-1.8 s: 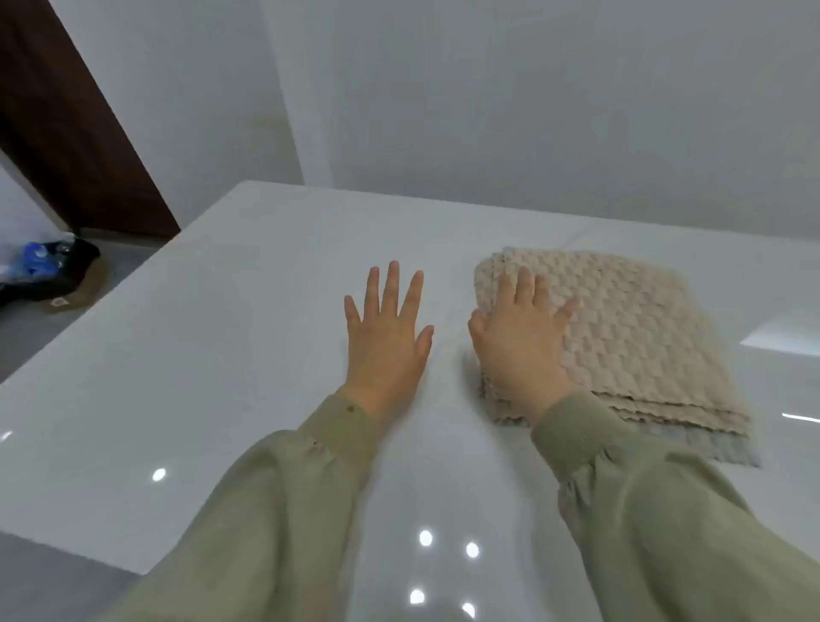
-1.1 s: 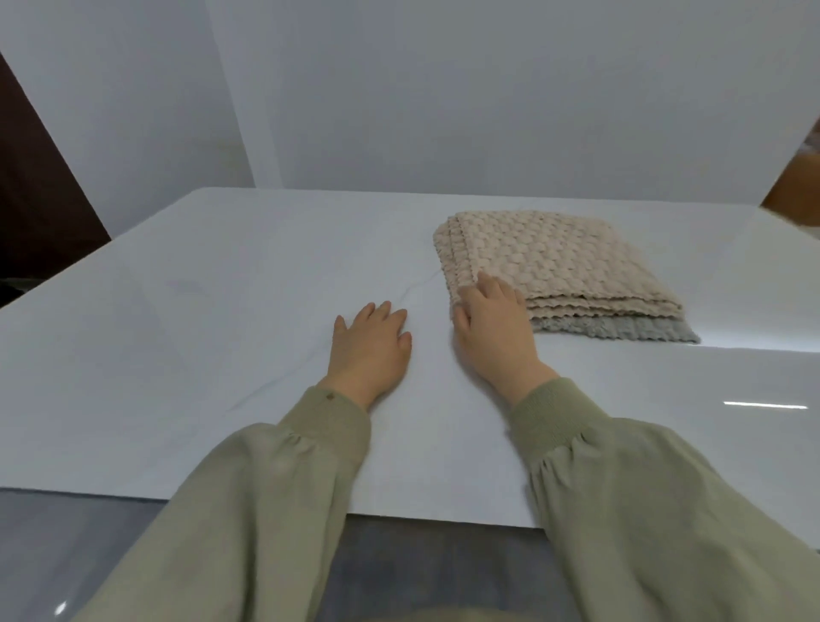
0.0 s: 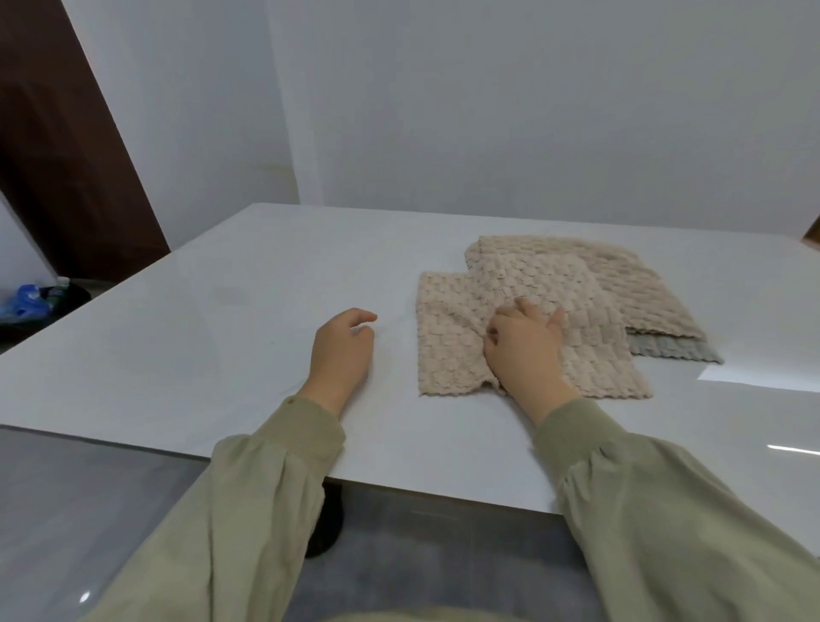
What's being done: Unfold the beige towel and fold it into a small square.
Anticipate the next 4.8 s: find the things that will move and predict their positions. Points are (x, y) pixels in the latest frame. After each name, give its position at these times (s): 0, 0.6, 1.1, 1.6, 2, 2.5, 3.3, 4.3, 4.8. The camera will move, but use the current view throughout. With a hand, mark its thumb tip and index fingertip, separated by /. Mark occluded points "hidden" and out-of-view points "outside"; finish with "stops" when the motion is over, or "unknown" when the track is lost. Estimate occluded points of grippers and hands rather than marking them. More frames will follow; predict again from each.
beige textured towel: (523, 327) (450, 341) (370, 321) (364, 325) (390, 317) (396, 315) (388, 353) (389, 334) (391, 351)
beige textured towel: (618, 282) (618, 282) (618, 282) (618, 282) (600, 273) (594, 281) stops
left hand: (358, 327)/(375, 315) (416, 350)/(416, 312) (342, 340)/(337, 329) (425, 338)/(415, 302) (450, 327)/(440, 299) (400, 344)/(396, 327) (343, 335)/(340, 360) (325, 298)/(333, 291) (328, 276)/(331, 277)
right hand: (491, 332)/(491, 333) (463, 333)/(472, 319) (381, 343)/(390, 321) (485, 313)/(486, 292) (524, 305)/(525, 281) (479, 330)/(474, 319) (478, 334)/(475, 340) (447, 299)/(453, 300) (453, 274)/(454, 267)

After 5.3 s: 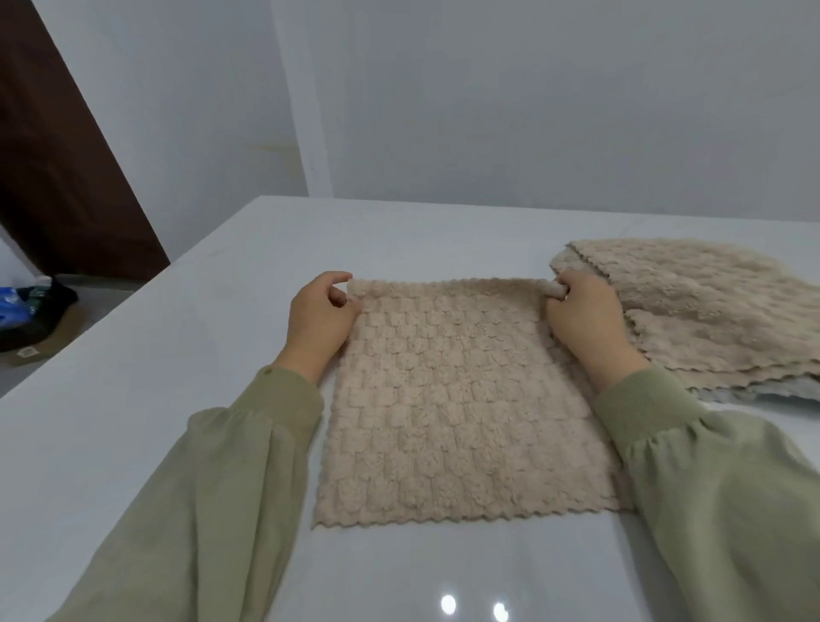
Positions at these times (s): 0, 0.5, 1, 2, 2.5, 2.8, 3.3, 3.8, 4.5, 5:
beige textured towel: (461, 391) (476, 433) (463, 375) (447, 360) (451, 371) (451, 373) (453, 374) (457, 371) (454, 372) (446, 375)
left hand: (356, 300)/(353, 273) (351, 358)/(374, 352) (336, 315)/(352, 316) (354, 373)/(367, 358) (343, 391)/(363, 371) (355, 402)/(369, 398) (344, 410)/(368, 431) (406, 415)/(400, 391) (398, 417)/(400, 416) (397, 425)/(401, 427)
right hand: (562, 298)/(562, 306) (597, 354)/(571, 357) (579, 318)/(558, 318) (558, 366)/(547, 348) (573, 389)/(553, 389) (580, 385)/(561, 382) (586, 390)/(563, 392) (580, 373)/(592, 382) (582, 362)/(605, 395) (580, 364)/(584, 367)

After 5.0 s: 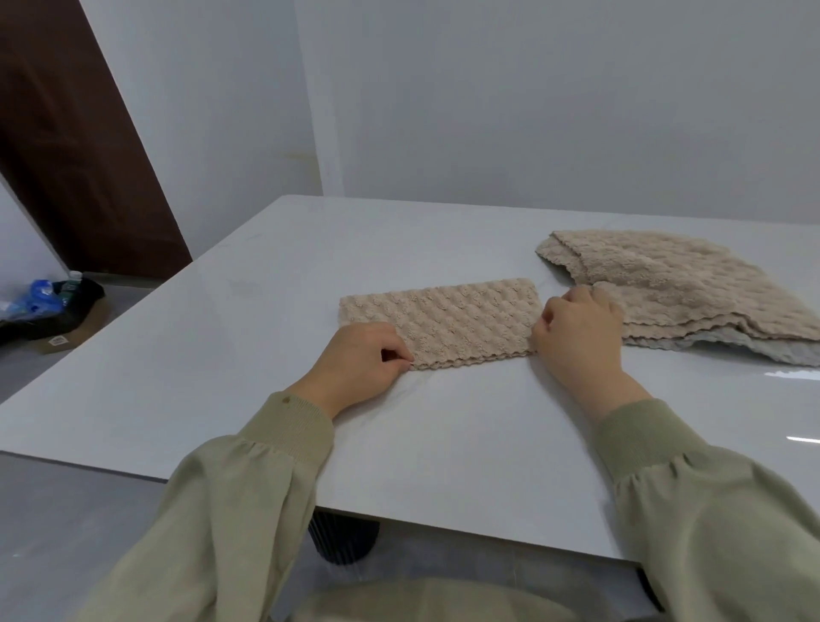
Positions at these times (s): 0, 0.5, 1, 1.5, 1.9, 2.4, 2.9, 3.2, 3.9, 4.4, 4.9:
beige textured towel: (445, 323) (444, 326) (447, 330) (438, 331) (438, 332) (453, 328) (447, 329) (449, 331) (455, 335) (450, 390) (437, 345)
left hand: (405, 358)/(409, 360) (398, 321)/(404, 338) (427, 310)/(420, 287) (383, 312)/(373, 288) (380, 311)/(369, 288) (452, 319)/(436, 289) (461, 299)/(447, 270) (473, 325)/(455, 290) (430, 316)/(415, 295) (462, 317)/(462, 303) (416, 293)/(404, 262)
right hand: (552, 316)/(556, 321) (442, 304)/(444, 283) (461, 306)/(463, 284) (436, 285)/(434, 253) (486, 300)/(486, 280) (495, 301)/(495, 279) (517, 286)/(517, 279) (507, 302)/(519, 287) (526, 285)/(519, 256) (496, 288)/(477, 253) (507, 292)/(504, 299)

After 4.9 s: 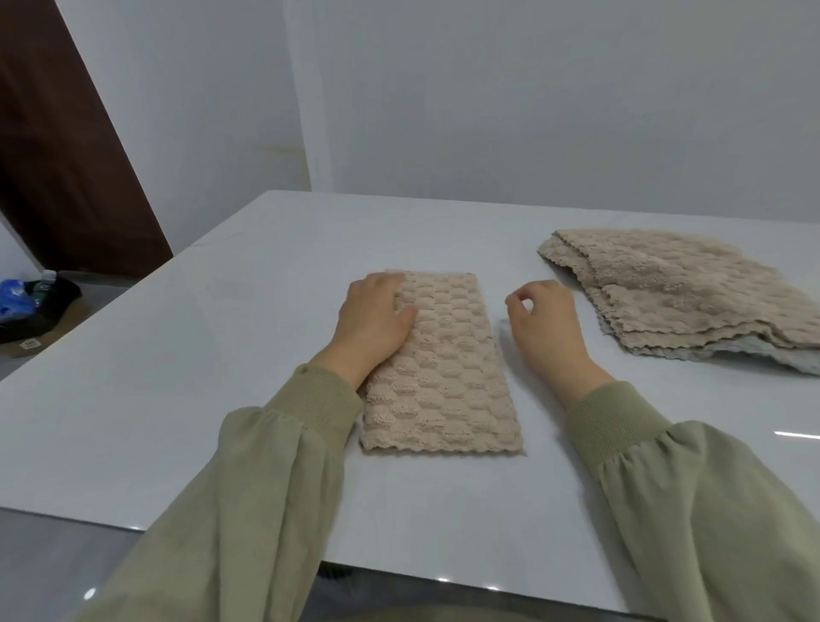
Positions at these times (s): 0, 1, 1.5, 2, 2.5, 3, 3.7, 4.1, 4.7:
beige textured towel: (436, 357) (443, 355) (445, 356) (439, 353) (441, 367) (441, 368) (435, 354) (426, 296) (429, 303)
left hand: (412, 299)/(399, 264) (456, 348)/(444, 314) (443, 353)/(440, 316) (423, 360)/(423, 325) (390, 276)/(376, 283) (397, 273)/(387, 267) (381, 248)/(387, 252) (378, 237)/(387, 245) (386, 310)/(398, 303)
right hand: (512, 298)/(508, 306) (492, 338)/(502, 353) (471, 340)/(473, 304) (472, 341)/(466, 328) (469, 274)/(475, 274) (457, 277)/(461, 275) (462, 258)/(459, 258) (463, 246)/(455, 248) (486, 314)/(474, 307)

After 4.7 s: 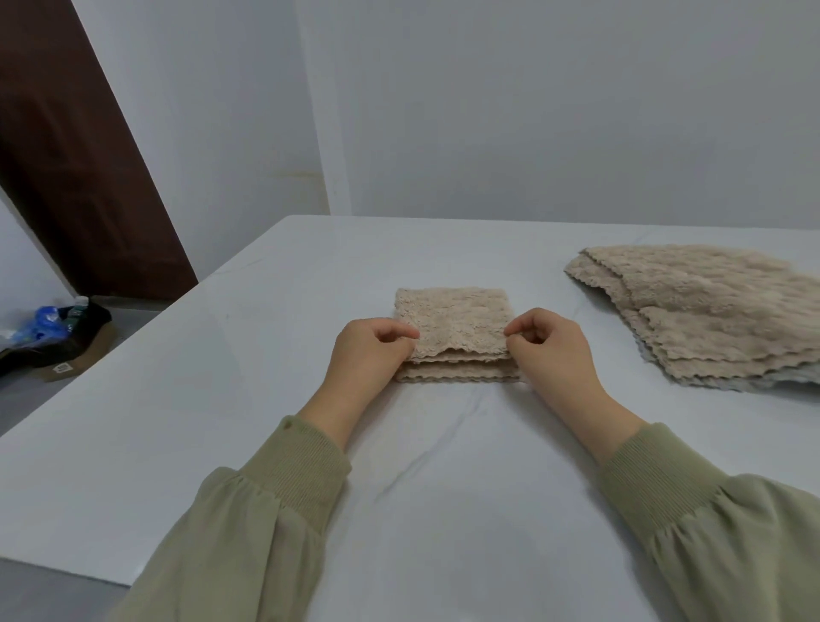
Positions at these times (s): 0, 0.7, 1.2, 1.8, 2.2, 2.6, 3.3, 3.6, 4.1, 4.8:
beige textured towel: (455, 332) (451, 333) (444, 338) (443, 337) (440, 337) (448, 340) (460, 334) (455, 334) (421, 323) (277, 296)
left hand: (410, 340)/(423, 334) (402, 324)/(404, 329) (382, 302)/(384, 292) (407, 290)/(399, 281) (395, 287)/(398, 267) (430, 328)/(426, 301) (428, 324)/(424, 297) (461, 376)/(463, 347) (424, 357)/(429, 338) (245, 325)/(254, 307)
right hand: (517, 343)/(504, 336) (501, 317)/(498, 321) (437, 316)/(449, 290) (436, 319)/(449, 290) (466, 299)/(470, 269) (466, 323)/(468, 297) (503, 316)/(510, 294) (518, 349)/(516, 327) (467, 352)/(466, 332) (294, 323)/(298, 315)

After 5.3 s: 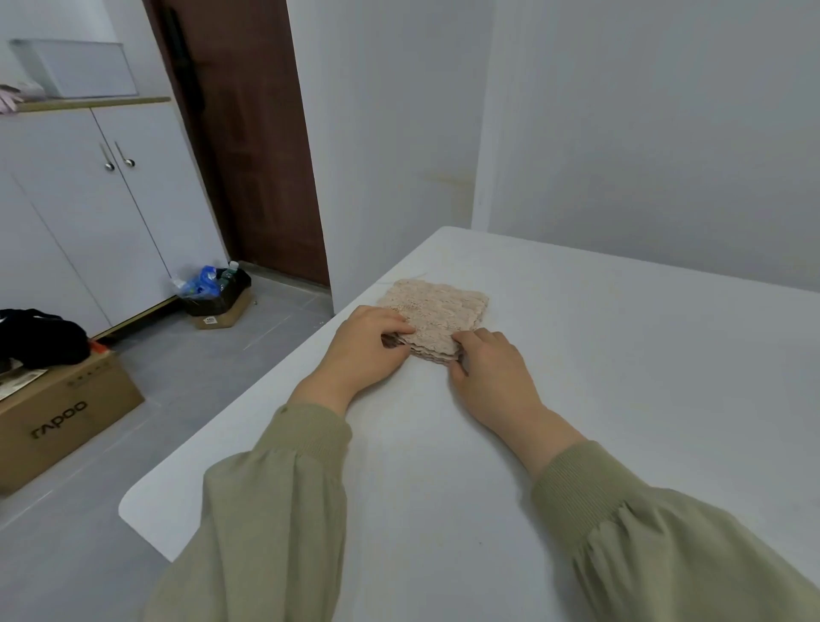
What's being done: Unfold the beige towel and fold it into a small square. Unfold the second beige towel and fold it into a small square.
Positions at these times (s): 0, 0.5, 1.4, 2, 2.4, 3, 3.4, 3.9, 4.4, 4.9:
beige textured towel: outside outside outside outside outside outside (788, 473) (734, 455) (727, 441) (719, 438)
left hand: (406, 343)/(412, 326) (525, 379)/(527, 340) outside/(759, 441) (780, 498)/(754, 446) (757, 483)/(752, 454) (668, 450)/(668, 426) (592, 379)/(594, 363) (731, 505)/(707, 440) (684, 459)/(686, 420) (717, 506)/(709, 474)
right hand: (454, 355)/(454, 340) (572, 391)/(569, 362) outside outside outside outside (727, 473)/(724, 420) (777, 493)/(773, 454) (765, 515)/(759, 452) (759, 504)/(751, 453)

